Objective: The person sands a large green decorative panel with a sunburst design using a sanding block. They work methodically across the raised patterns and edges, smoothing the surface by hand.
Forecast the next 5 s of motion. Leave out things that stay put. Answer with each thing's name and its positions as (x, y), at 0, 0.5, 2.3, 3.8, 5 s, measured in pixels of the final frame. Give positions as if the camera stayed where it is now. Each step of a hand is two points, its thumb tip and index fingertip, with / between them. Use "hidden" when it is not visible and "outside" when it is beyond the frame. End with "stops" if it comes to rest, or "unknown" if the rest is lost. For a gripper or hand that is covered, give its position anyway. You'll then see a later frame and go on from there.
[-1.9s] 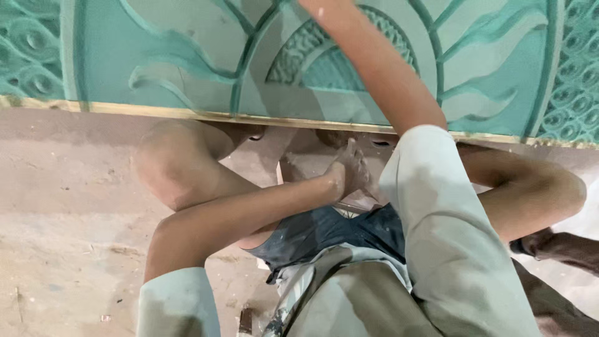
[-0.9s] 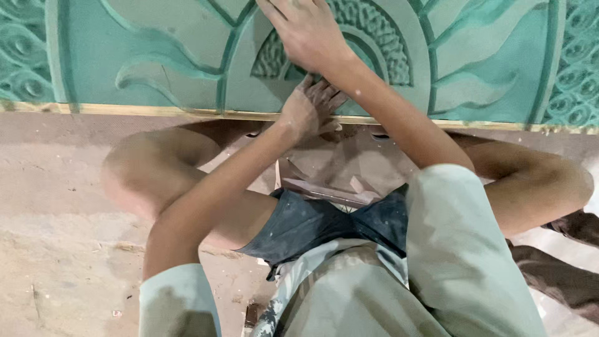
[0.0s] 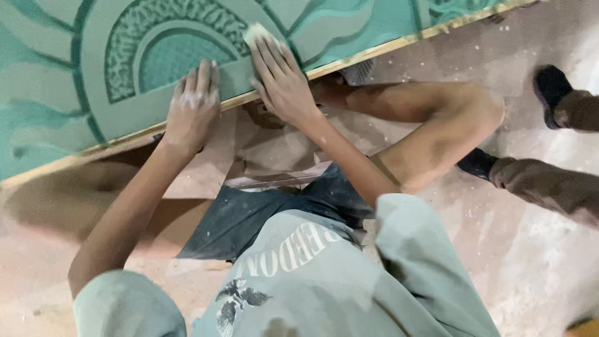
small pale sanding block: (257, 36) (248, 27) hidden outside outside
left hand: (210, 98)/(209, 63) (220, 109)/(201, 65) (235, 113)/(199, 73) (235, 110)/(200, 69) (235, 106)/(200, 65)
right hand: (251, 75)/(252, 39) (247, 72)/(249, 36) outside outside outside

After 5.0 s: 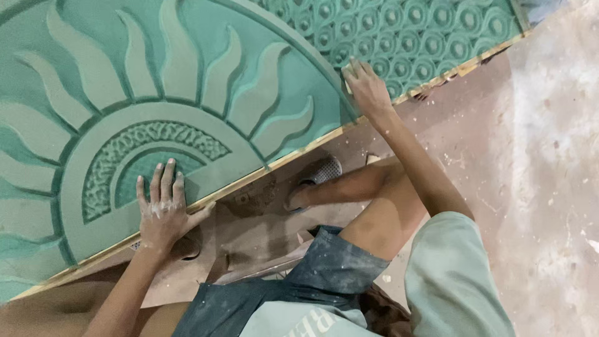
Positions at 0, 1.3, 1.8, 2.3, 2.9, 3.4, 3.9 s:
right hand: (355, 86)/(347, 71) (325, 77)/(326, 55) (313, 65)/(312, 43) (308, 58)/(308, 36) (314, 62)/(310, 38) (333, 71)/(326, 55) (341, 84)/(337, 72)

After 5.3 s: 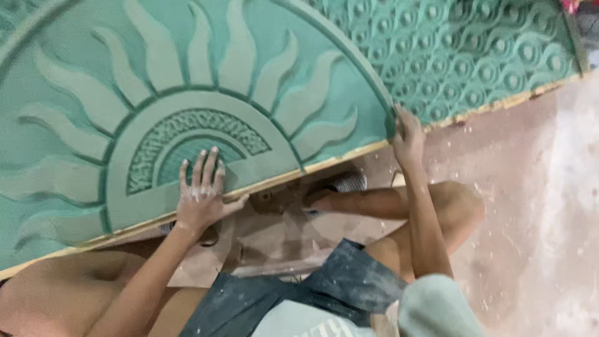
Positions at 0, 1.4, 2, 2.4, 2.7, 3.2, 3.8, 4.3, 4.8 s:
small pale sanding block: hidden hidden (382, 115) (357, 61) (377, 108) (338, 48) (343, 32) (376, 89) (377, 90)
right hand: (399, 121)/(396, 103) (389, 121)/(372, 97) (387, 131)/(379, 109) (356, 82)/(347, 55) (387, 129)/(369, 107) (356, 82)/(347, 54) (340, 62)/(332, 31) (371, 111)/(371, 89) (380, 109)/(371, 90)

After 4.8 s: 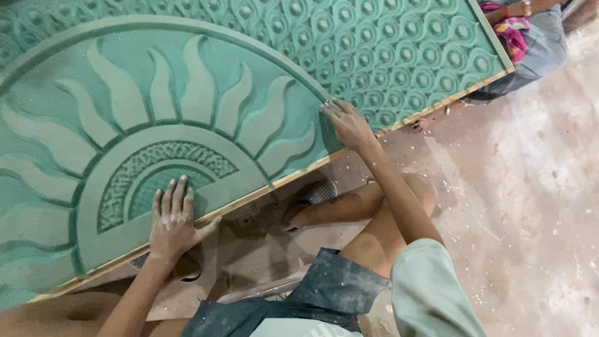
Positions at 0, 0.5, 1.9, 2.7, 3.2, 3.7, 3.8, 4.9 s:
small pale sanding block: (330, 106) (323, 107) (313, 88) (287, 66) (263, 54) (289, 67) (280, 62) (242, 43)
left hand: (218, 220)/(189, 189) (219, 221)/(190, 192) (220, 220)/(191, 192) (222, 219)/(193, 189) (224, 217)/(194, 189) (188, 149)/(151, 121) (191, 146)/(157, 117) (188, 142)/(159, 120)
right hand: (337, 122)/(325, 106) (332, 122)/(318, 104) (319, 99)/(309, 87) (290, 67)/(286, 54) (267, 53)/(264, 51) (295, 68)/(288, 63) (285, 62)/(277, 57) (246, 43)/(242, 39)

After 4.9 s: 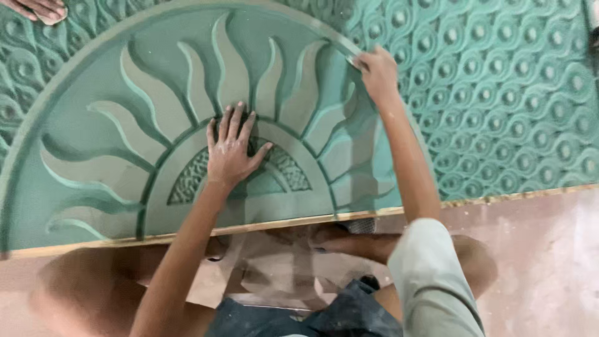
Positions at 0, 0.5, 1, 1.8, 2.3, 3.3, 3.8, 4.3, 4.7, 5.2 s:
small pale sanding block: (356, 63) (358, 63) (359, 65) (339, 44) (255, 8) (296, 19) (273, 5) (296, 16) outside outside
right hand: (360, 65)/(357, 59) (361, 66)/(359, 60) (366, 67)/(356, 60) (336, 40)/(338, 33) outside (299, 27)/(293, 9) (253, 50)/(256, 4) (285, 59)/(293, 18) (213, 32)/outside (253, 40)/outside

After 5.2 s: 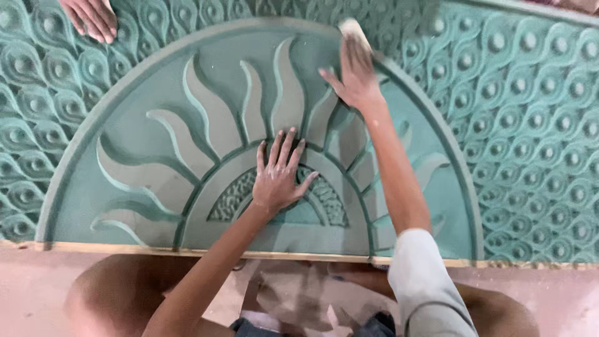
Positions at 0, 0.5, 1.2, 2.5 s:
small pale sanding block: (353, 33) (307, 9) (321, 23) (361, 88)
right hand: (314, 68)/(342, 22) (274, 53)/(291, 11) (272, 49)/(305, 13) (359, 112)/(363, 91)

